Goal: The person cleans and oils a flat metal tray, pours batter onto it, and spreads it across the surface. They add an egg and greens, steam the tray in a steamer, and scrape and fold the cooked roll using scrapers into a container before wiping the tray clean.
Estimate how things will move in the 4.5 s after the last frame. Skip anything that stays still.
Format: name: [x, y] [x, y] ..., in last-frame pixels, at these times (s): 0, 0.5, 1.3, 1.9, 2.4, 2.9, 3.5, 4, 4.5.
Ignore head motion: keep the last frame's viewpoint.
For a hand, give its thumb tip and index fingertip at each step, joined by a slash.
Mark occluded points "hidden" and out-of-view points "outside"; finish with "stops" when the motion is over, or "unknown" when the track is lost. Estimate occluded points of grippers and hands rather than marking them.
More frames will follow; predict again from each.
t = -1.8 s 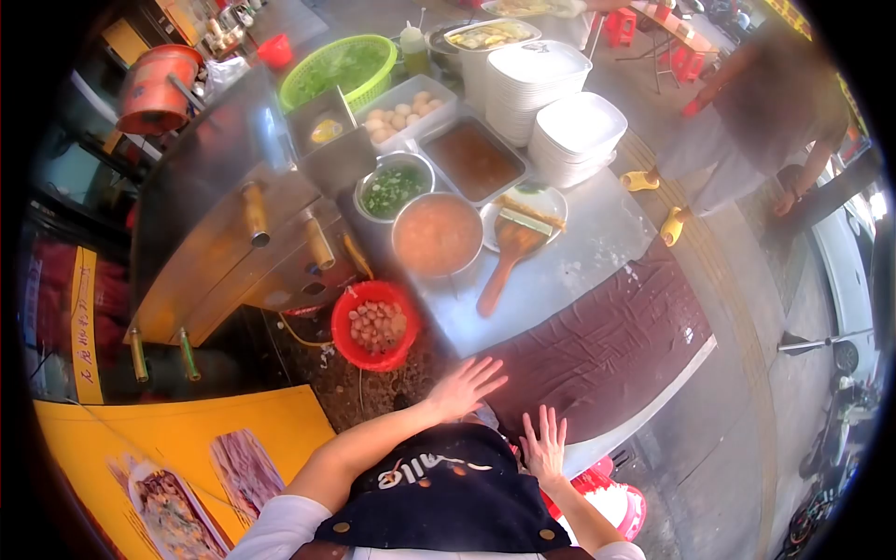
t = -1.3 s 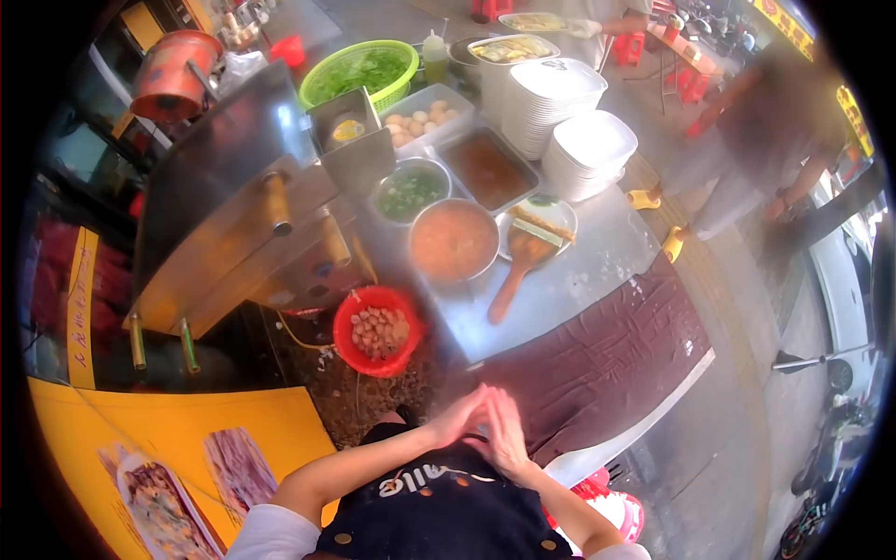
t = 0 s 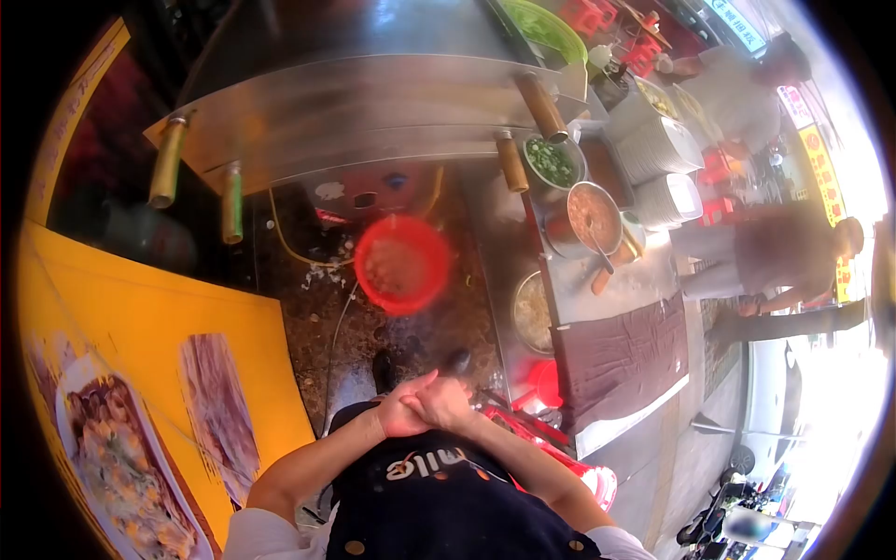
left hand: [434, 370]/[466, 385] [270, 283]/[280, 280] [243, 186]/[237, 208] stops
right hand: [404, 403]/[423, 399] [488, 328]/[489, 327] [504, 161]/[518, 157] [504, 161]/[519, 156] [508, 160]/[518, 158] [504, 162]/[518, 156] stops

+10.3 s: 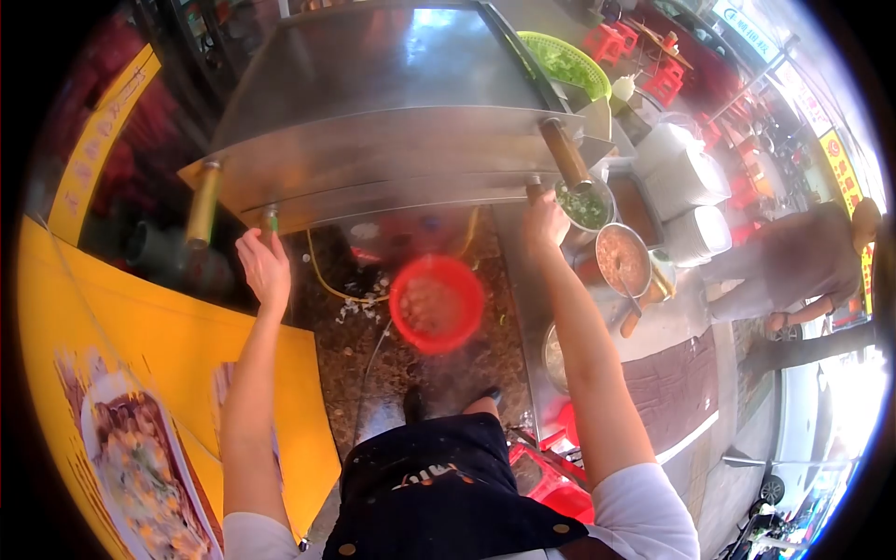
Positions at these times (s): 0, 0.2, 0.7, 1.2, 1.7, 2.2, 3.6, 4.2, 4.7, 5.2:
flat metal steamer tray with two handles: [403, 186] [403, 187] [401, 195] [402, 195] [398, 203] [407, 220] [409, 243] [406, 197] stops
left hand: [273, 232]/[259, 235] [278, 234]/[259, 240] [278, 237]/[259, 239] [278, 236]/[261, 240] [280, 288]/[265, 288] [288, 351]/[270, 349] [280, 363]/[274, 365] [280, 225]/[271, 245] [283, 263]/[253, 255] [371, 451]/[368, 459]
right hand: [539, 208]/[547, 203] [538, 207]/[547, 203] [535, 211]/[546, 203] [538, 210]/[546, 202] [551, 250]/[560, 238] [563, 306]/[576, 293] [553, 348]/[576, 329] [519, 483]/[522, 481] [523, 447]/[528, 442] [526, 462]/[529, 458]

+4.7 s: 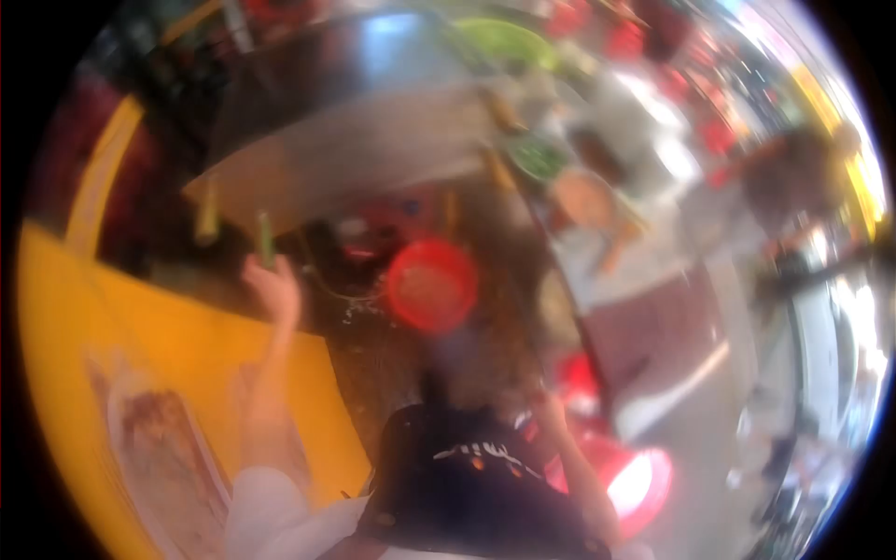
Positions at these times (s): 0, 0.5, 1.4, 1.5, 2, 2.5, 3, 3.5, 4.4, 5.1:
left hand: [278, 257]/[252, 254] [390, 432]/[389, 441] [402, 418]/[396, 418] [398, 401]/[393, 402] [472, 212]/[495, 177] unknown
right hand: [530, 400]/[534, 395] [541, 420]/[543, 416] [542, 387]/[547, 385] [547, 381]/[551, 379] [539, 352]/[541, 348] [545, 345]/[547, 340] [546, 352]/[547, 346] [542, 352]/[544, 347] [542, 358]/[545, 353] [538, 360]/[541, 356]

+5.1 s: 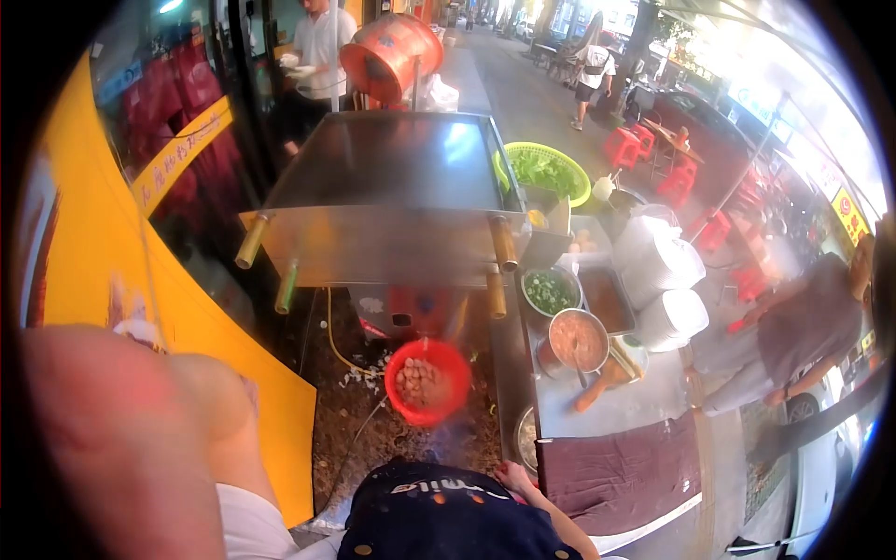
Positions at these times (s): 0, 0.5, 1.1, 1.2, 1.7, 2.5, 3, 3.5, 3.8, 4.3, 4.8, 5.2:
right hand: [492, 470]/[498, 468] [495, 471]/[499, 469] [494, 473]/[501, 473] [494, 472]/[500, 471] [495, 476]/[500, 474] [494, 474]/[497, 477] [492, 458]/[497, 456] [481, 296]/[501, 292] [491, 298]/[503, 290] stops

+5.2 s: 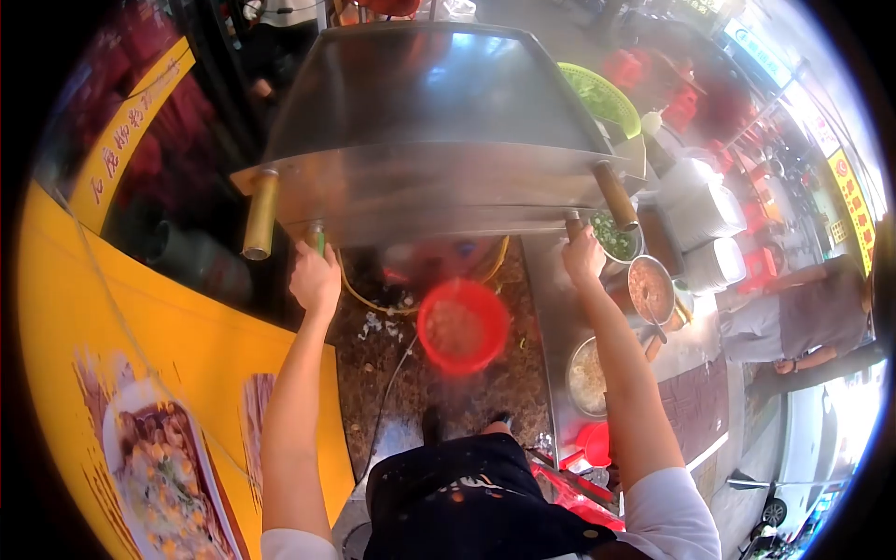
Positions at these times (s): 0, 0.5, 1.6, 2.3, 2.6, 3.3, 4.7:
flat metal steamer tray with two handles: [445, 221] [434, 214] [437, 219] [446, 335] [470, 402] [691, 453] [759, 369]
white takeaway container: [728, 260] [728, 260] [728, 260] [728, 260] [728, 260] [728, 260] [598, 206]
left hand: [327, 244]/[308, 252] [327, 241]/[308, 243] [325, 249]/[306, 245] [335, 462]/[314, 444] [356, 539]/[349, 539] [588, 430]/[585, 413] [683, 284]/[676, 278]
right hand: [573, 244]/[586, 236] [468, 305]/[474, 300] [465, 250]/[453, 257] [581, 428]/[579, 426] [583, 525]/[587, 522] outside [741, 256]/[742, 254]

